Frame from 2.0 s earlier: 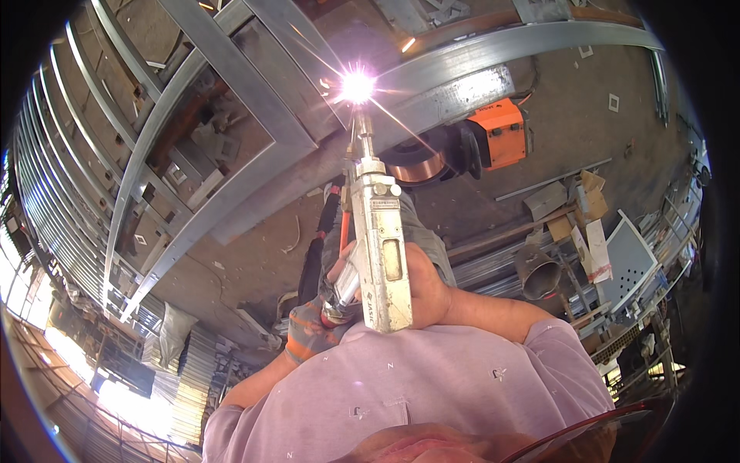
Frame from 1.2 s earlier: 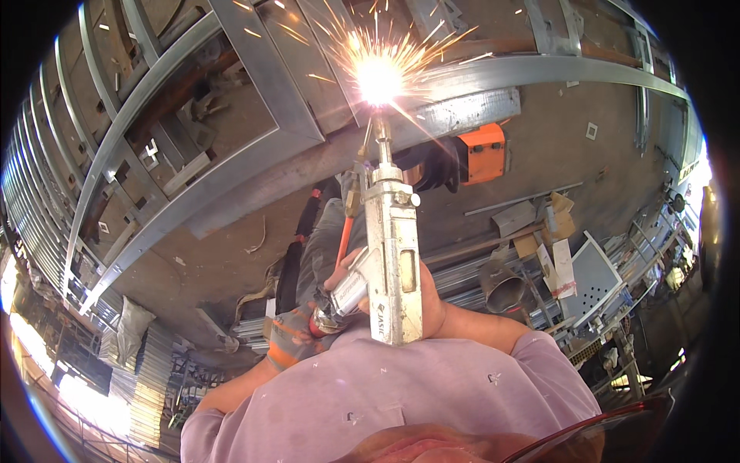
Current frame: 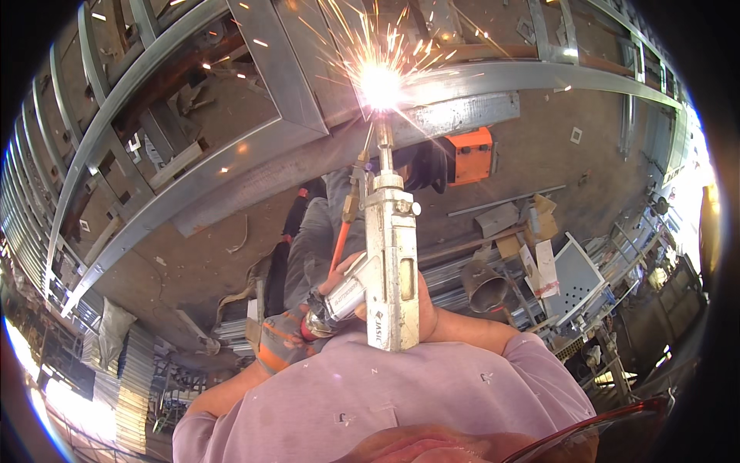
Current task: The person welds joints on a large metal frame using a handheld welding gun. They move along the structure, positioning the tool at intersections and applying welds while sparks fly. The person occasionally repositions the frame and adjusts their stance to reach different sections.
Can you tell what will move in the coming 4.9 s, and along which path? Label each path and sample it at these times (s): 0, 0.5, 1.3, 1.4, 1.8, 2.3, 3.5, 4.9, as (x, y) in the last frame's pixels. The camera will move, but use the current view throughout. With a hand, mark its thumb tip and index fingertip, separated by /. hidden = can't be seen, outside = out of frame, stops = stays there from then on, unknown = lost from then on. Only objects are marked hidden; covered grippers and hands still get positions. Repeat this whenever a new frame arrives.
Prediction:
silver handheld laser welding gun with red-taped cable: (390, 262) (391, 263) (390, 266) (390, 266) (389, 268) (386, 269) (380, 273) (375, 270)
right hand: (348, 313)/(340, 269) (344, 315)/(340, 273) (343, 318)/(340, 285) (343, 318)/(338, 282) (343, 318)/(334, 279) (339, 317)/(334, 278) (332, 322)/(328, 281) (335, 323)/(324, 277)

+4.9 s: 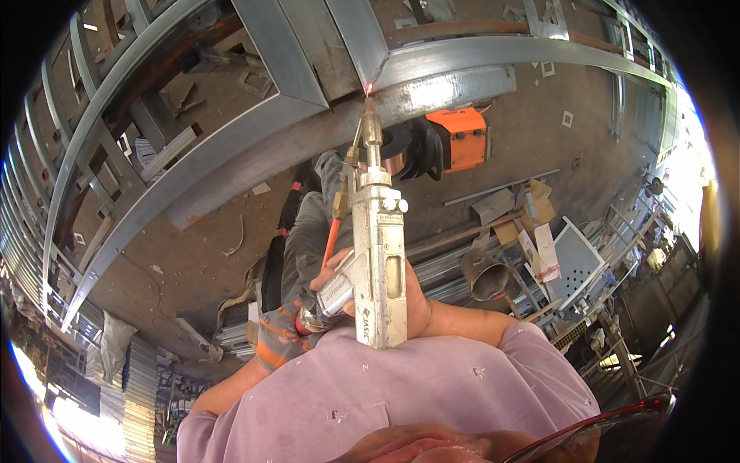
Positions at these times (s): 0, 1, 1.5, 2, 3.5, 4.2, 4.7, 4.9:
silver handheld laser welding gun with red-taped cable: (378, 258) (372, 256) (370, 256) (368, 261) (362, 258) (380, 258) (438, 279) (420, 302)
left hand: (296, 331)/(297, 304) (296, 326)/(301, 302) (279, 313)/(297, 300) (287, 315)/(301, 298) (300, 332)/(302, 304) (308, 328)/(305, 301) (327, 322)/(314, 303) (313, 330)/(301, 311)
right hand: (342, 313)/(328, 265) (335, 307)/(329, 260) (339, 302)/(328, 255) (338, 302)/(327, 258) (337, 310)/(325, 271) (369, 309)/(341, 253) (407, 339)/(402, 282) (382, 358)/(388, 317)

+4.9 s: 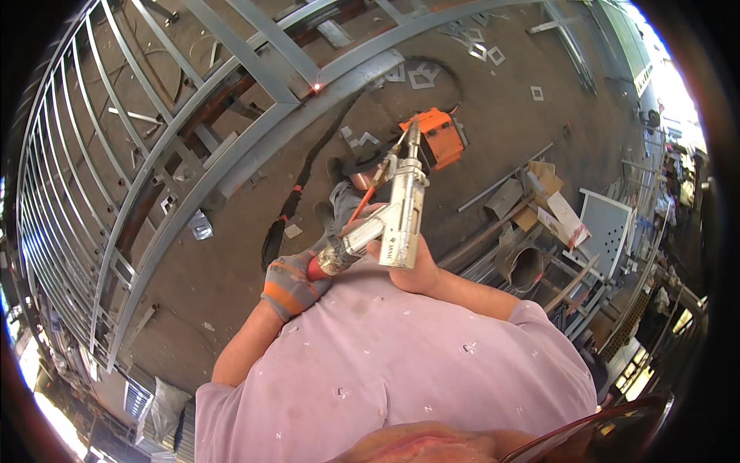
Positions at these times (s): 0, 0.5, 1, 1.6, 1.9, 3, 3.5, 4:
silver handheld laser welding gun with red-taped cable: (400, 214) (372, 217) (363, 198) (336, 193) (313, 192) (299, 187) stops
left hand: (330, 275)/(320, 263) (326, 279)/(319, 266) (361, 270)/(351, 261) (336, 258)/(327, 248) (315, 261)/(309, 252) (279, 262)/(283, 252) (280, 272)/(281, 260) (280, 276)/(281, 265)
right hand: (369, 243)/(364, 209) (352, 259)/(347, 230) (372, 232)/(361, 209) (334, 213)/(327, 184) (301, 201)/(303, 167) (279, 182)/(292, 155) stops

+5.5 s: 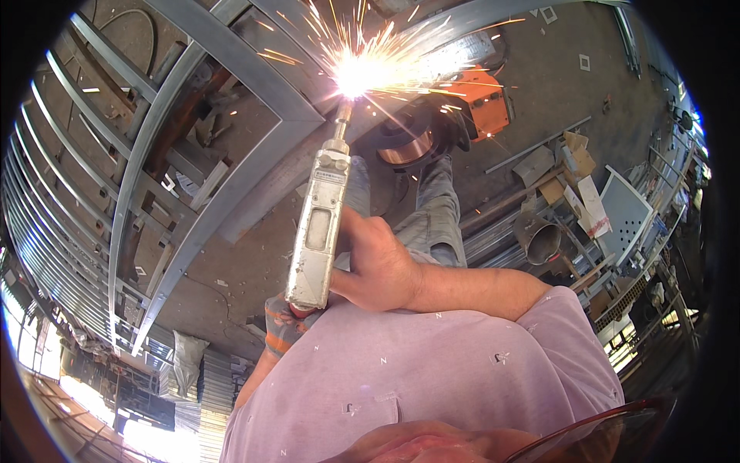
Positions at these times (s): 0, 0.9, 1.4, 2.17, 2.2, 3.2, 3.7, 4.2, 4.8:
silver handheld laser welding gun with red-taped cable: (318, 225) (321, 228) (361, 228) (630, 135) (639, 135) hidden outside outside hidden
left hand: (317, 310)/(316, 296) (322, 310)/(319, 297) (340, 307)/(333, 296) (448, 295)/(445, 281) (451, 307)/(450, 293) unknown
right hand: (309, 273)/(314, 223) (309, 278)/(314, 230) (349, 284)/(336, 242) (645, 174)/(619, 149) (648, 155)/(619, 132) outside outside outside outside

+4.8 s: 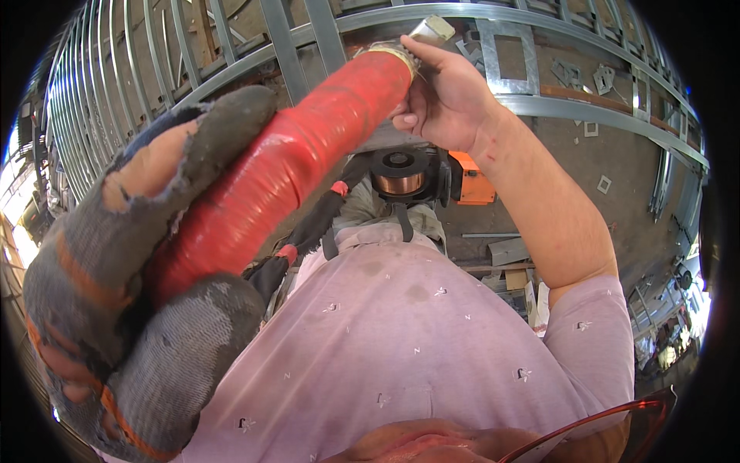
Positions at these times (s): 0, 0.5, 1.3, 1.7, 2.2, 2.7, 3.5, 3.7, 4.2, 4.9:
silver handheld laser welding gun with red-taped cable: (419, 42) (419, 41) (418, 38) (419, 37) (422, 40) (419, 33) (501, 155) (508, 218) (450, 246) (401, 247)
left hand: (183, 275)/(155, 124) (177, 251)/(155, 101) (168, 264)/(146, 118) (170, 280)/(144, 128) (170, 299)/(134, 141) (213, 358)/(152, 223) (373, 220)/(376, 203) (324, 70)/(312, 34) (324, 60)/(324, 24) (322, 46)/(335, 19)
right hand: (401, 42)/(379, 64) (407, 43)/(383, 63) (408, 41)/(385, 64) (406, 39)/(387, 66) (406, 40)/(388, 69) (421, 18)/(389, 38) (458, 179)/(452, 153) (453, 224)/(461, 190) (400, 236)/(420, 217) (361, 234)/(379, 222)

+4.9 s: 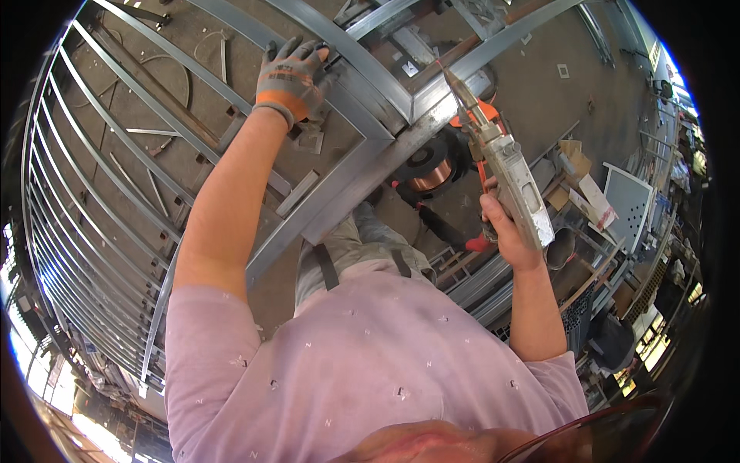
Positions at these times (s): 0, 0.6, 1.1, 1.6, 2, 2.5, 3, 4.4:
silver handheld laser welding gun with red-taped cable: (517, 188) (493, 193) (462, 183) (445, 162) (409, 133) (410, 135) (396, 130) (388, 131)
left hand: (327, 74)/(321, 48) (327, 76)/(332, 55) (329, 80)/(318, 53) (332, 81)/(318, 52) (333, 83)/(321, 54) (336, 86)/(324, 54) (332, 84)/(327, 55) (328, 76)/(326, 57)
right hand: (481, 200)/(485, 183) (458, 200)/(466, 184) (425, 190)/(436, 182) (415, 171)/(426, 153) (395, 149)/(402, 130) (395, 148)/(402, 129) (386, 140)/(393, 128) (388, 145)/(397, 129)

